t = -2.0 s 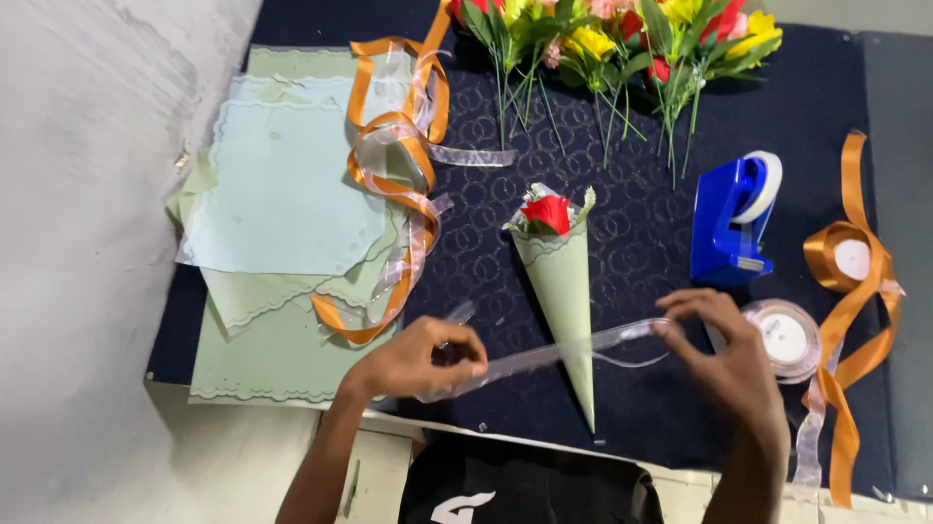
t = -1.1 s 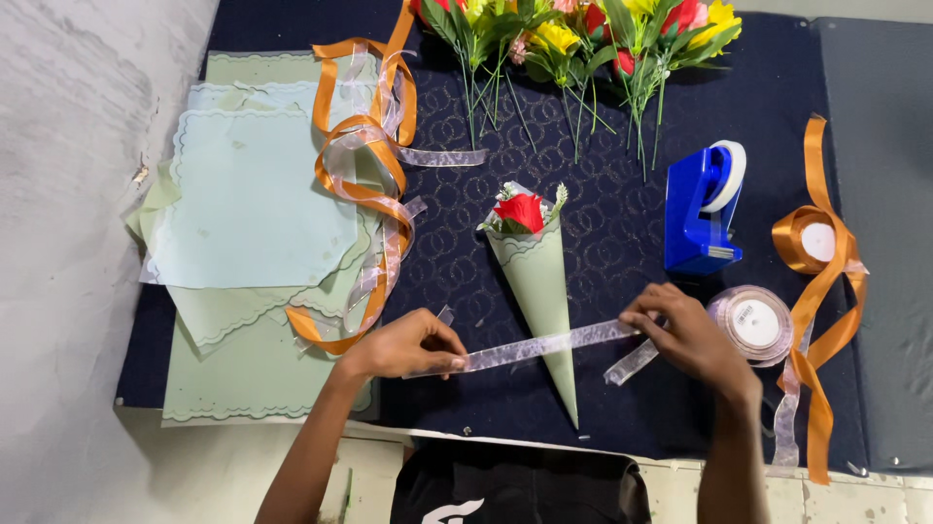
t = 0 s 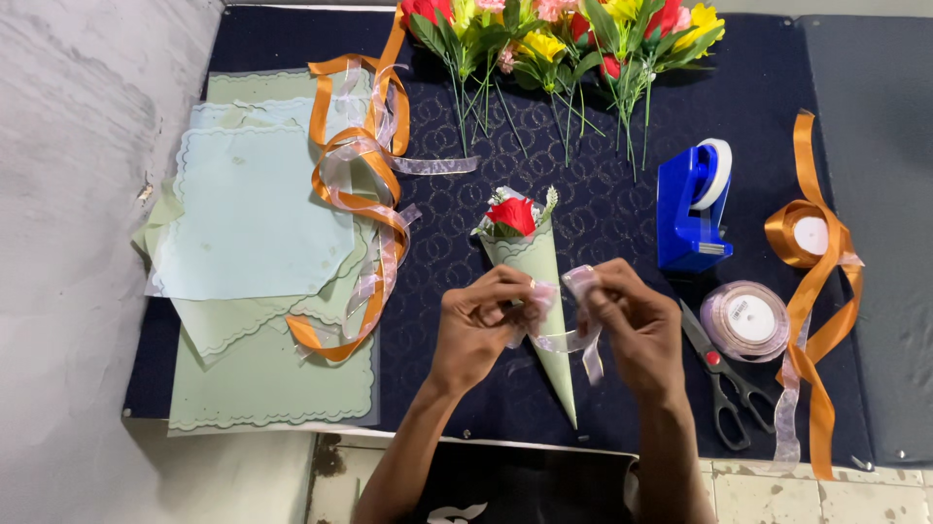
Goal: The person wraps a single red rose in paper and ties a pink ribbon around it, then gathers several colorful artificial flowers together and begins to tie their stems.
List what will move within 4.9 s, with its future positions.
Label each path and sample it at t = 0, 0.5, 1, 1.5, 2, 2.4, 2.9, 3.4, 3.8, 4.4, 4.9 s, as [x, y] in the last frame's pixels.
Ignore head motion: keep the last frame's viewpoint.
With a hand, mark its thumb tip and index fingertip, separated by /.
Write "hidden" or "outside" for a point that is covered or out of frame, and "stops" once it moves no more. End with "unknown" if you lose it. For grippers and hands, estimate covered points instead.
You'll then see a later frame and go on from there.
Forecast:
sheer pink ribbon piece: [561, 323] [549, 318] [546, 320] [544, 329] [548, 329] [547, 334] [548, 328] [544, 315] stops
left hand: [536, 313]/[540, 293] [565, 328]/[558, 301] [559, 321]/[545, 313] [536, 307]/[539, 305] [531, 314]/[525, 324] [535, 323]/[523, 336] [548, 334]/[538, 314] [543, 325]/[531, 307] [544, 327]/[534, 308] [543, 329]/[534, 304] [541, 327]/[529, 288]
right hand: [586, 293]/[575, 286] [556, 313]/[568, 295] [555, 318]/[557, 308] [560, 299]/[563, 310] [569, 284]/[567, 300] [569, 283]/[569, 297] [576, 288]/[573, 301] [570, 320]/[565, 285] [567, 319]/[561, 286] [564, 320]/[570, 270] [549, 332]/[567, 272]

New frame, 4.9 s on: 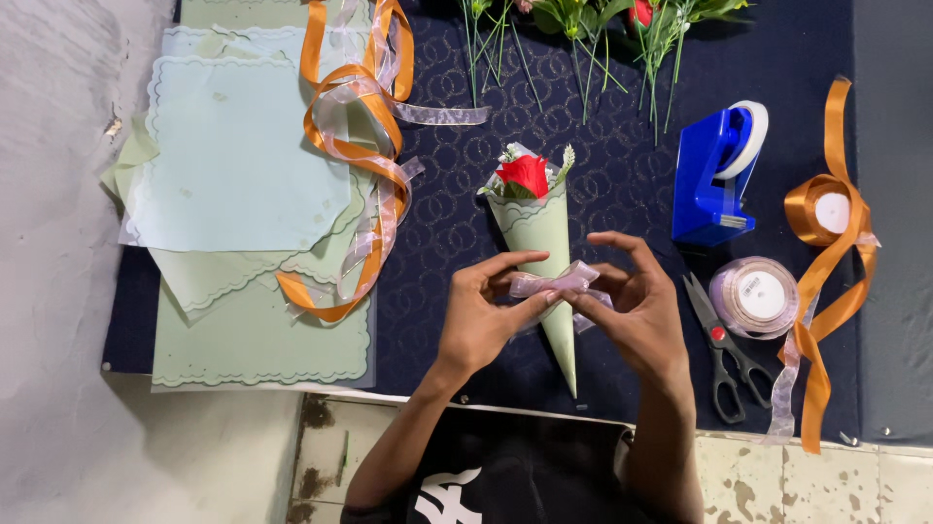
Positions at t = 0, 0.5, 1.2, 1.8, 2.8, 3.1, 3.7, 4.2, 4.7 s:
sheer pink ribbon piece: [561, 287] [558, 282] [564, 280] [563, 282] [559, 279] [561, 271] [551, 246] [580, 258] [584, 265]
left hand: [556, 296]/[545, 253] [555, 301]/[543, 251] [561, 291]/[553, 278] [563, 291]/[552, 282] [544, 272]/[536, 265] [558, 279]/[532, 252] [542, 248]/[510, 238] [577, 264]/[536, 248] [586, 275]/[577, 251]
right hand: [563, 302]/[587, 238] [565, 293]/[588, 238] [572, 281]/[594, 237] [572, 282]/[592, 239] [569, 281]/[592, 236] [570, 277]/[592, 235] [603, 251]/[617, 218] [588, 263]/[609, 212] [584, 272]/[601, 232]

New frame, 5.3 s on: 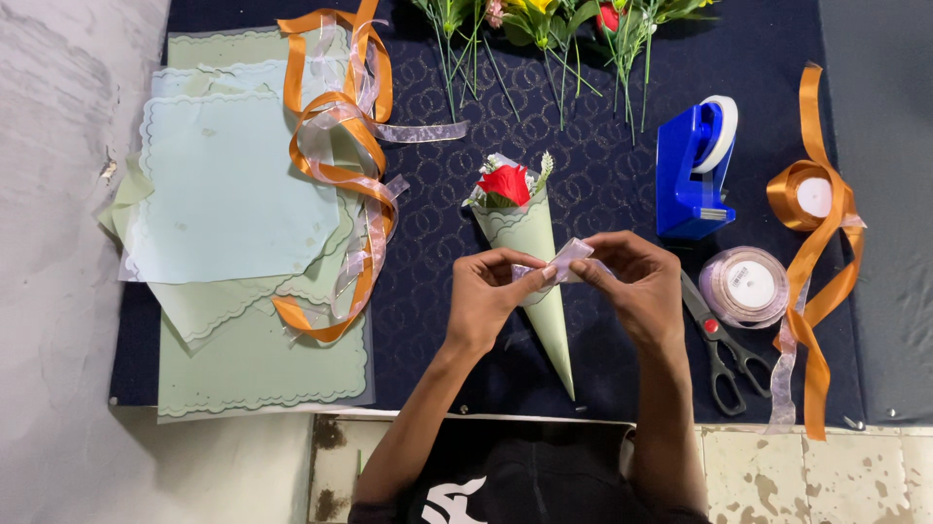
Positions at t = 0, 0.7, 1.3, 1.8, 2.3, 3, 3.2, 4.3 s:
sheer pink ribbon piece: [560, 266] [556, 268] [555, 273] [554, 273] [548, 272] [543, 276] [541, 278] [535, 269]
left hand: [560, 273]/[551, 262] [552, 277]/[542, 264] [549, 283]/[543, 272] [549, 282]/[540, 269] [536, 258]/[531, 246] [528, 261]/[530, 248] [532, 264]/[531, 246] [527, 277]/[512, 247]
right hand: [565, 264]/[579, 241] [561, 265]/[578, 239] [565, 261]/[588, 228] [557, 272]/[575, 227] [560, 267]/[575, 229] [553, 267]/[557, 261] [551, 269]/[555, 264] [554, 267]/[560, 241]

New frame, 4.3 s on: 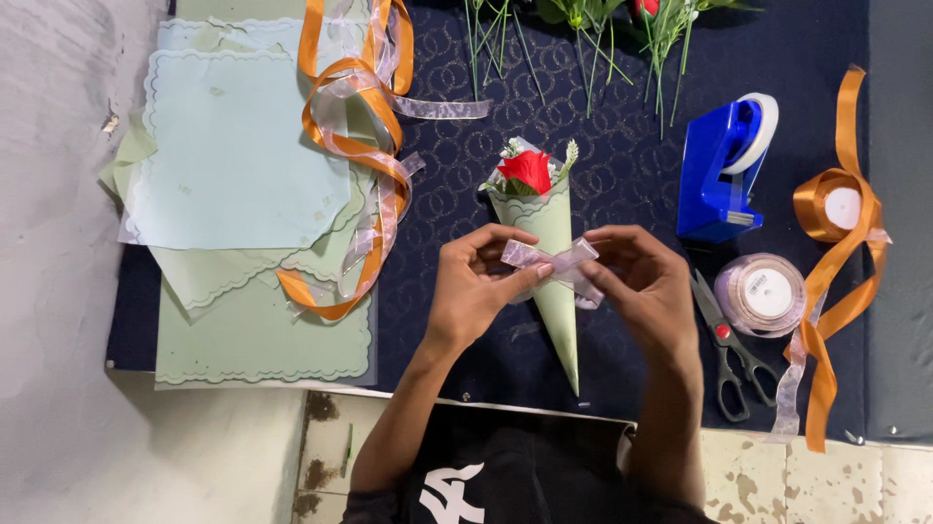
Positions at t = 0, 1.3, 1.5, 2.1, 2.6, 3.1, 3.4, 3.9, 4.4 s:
sheer pink ribbon piece: [558, 263] [583, 264] [577, 277] [576, 284] [575, 281] [576, 282] [589, 296] [586, 289] [592, 263]
left hand: [549, 272]/[537, 239] [559, 272]/[520, 219] [564, 295]/[552, 268] [582, 298]/[554, 268] [579, 313]/[549, 268] [572, 308]/[552, 260] [576, 316]/[571, 264] [574, 308]/[580, 258] [586, 280]/[570, 233]
right hand: [579, 263]/[587, 236] [603, 264]/[609, 269] [570, 290]/[585, 288] [586, 300]/[586, 308] [583, 372]/[583, 299] [628, 349]/[619, 298] [597, 320]/[631, 211] [588, 307]/[621, 221] [595, 274]/[639, 220]

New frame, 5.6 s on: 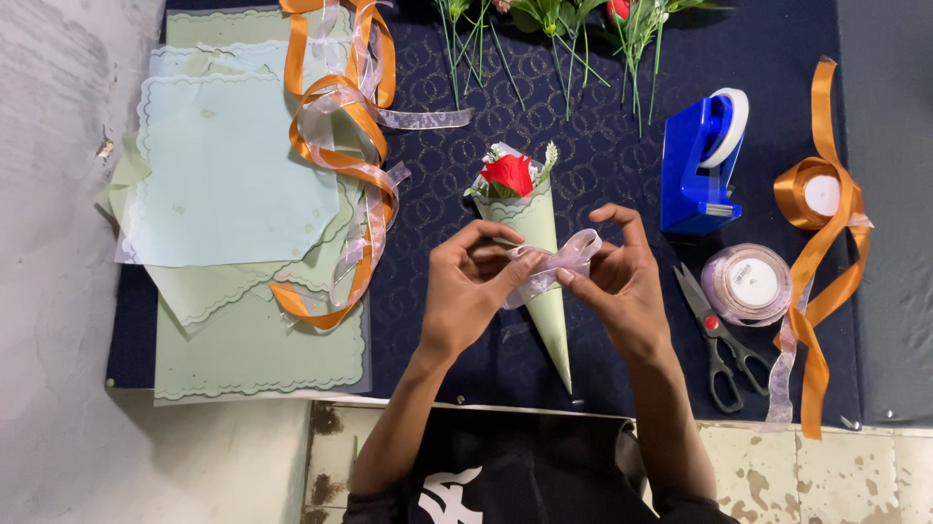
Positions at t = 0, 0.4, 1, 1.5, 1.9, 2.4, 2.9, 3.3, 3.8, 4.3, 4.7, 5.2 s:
sheer pink ribbon piece: [555, 266] [552, 260] [552, 253] [571, 265] [570, 233] [580, 243] [569, 249] [569, 289] [571, 295] [584, 284] [582, 266] [573, 270]
left hand: [541, 256]/[527, 241] [549, 277]/[532, 233] [547, 270]/[529, 227] [557, 272]/[539, 230] [565, 248]/[538, 214] [577, 256]/[546, 220] [563, 262]/[542, 228] [577, 309]/[560, 267] [570, 312]/[571, 266] [574, 299]/[572, 262] [572, 281]/[558, 240] [568, 288]/[565, 260]
right hand: [556, 275]/[591, 217] [554, 272]/[589, 217] [555, 270]/[589, 218] [581, 259]/[578, 244] [585, 299]/[589, 285] [539, 292]/[542, 300] [552, 316]/[555, 309] [569, 277]/[565, 262] [568, 272]/[573, 274] [614, 252]/[611, 226] [588, 290]/[638, 204] [584, 282]/[616, 217]

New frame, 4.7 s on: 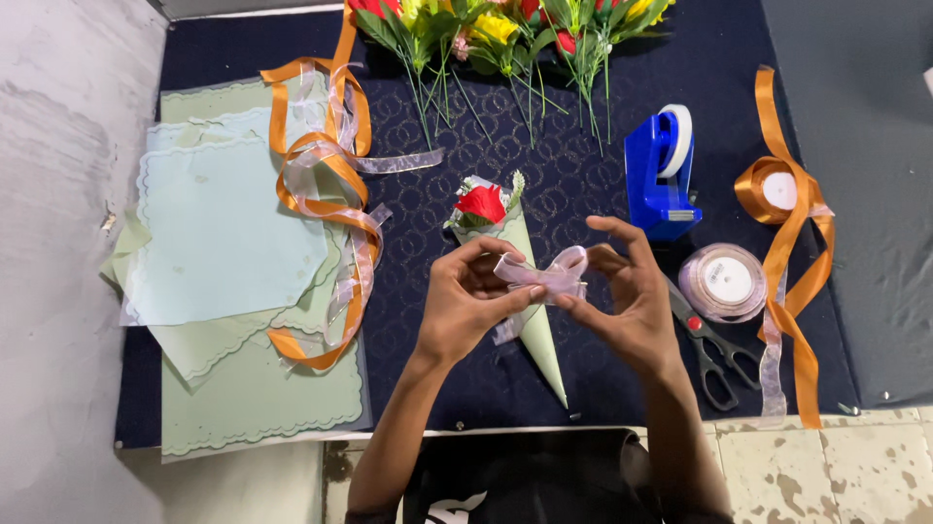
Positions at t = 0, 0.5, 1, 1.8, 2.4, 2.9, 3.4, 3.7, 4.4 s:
strip of clear tape: hidden hidden hidden hidden hidden [679, 193] [694, 195] [689, 227] [683, 234]
left hand: [539, 296]/[522, 260] [537, 303]/[532, 277] [532, 299]/[519, 252] [542, 288]/[526, 247] [528, 276]/[513, 250] stops
right hand: [555, 303]/[590, 218] [551, 295]/[572, 233] [550, 294]/[576, 243] [697, 289]/[703, 280] [721, 224]/[715, 223] [684, 206]/[678, 206] [704, 208]/[694, 211] [688, 244]/[683, 244] [680, 254]/[683, 253]

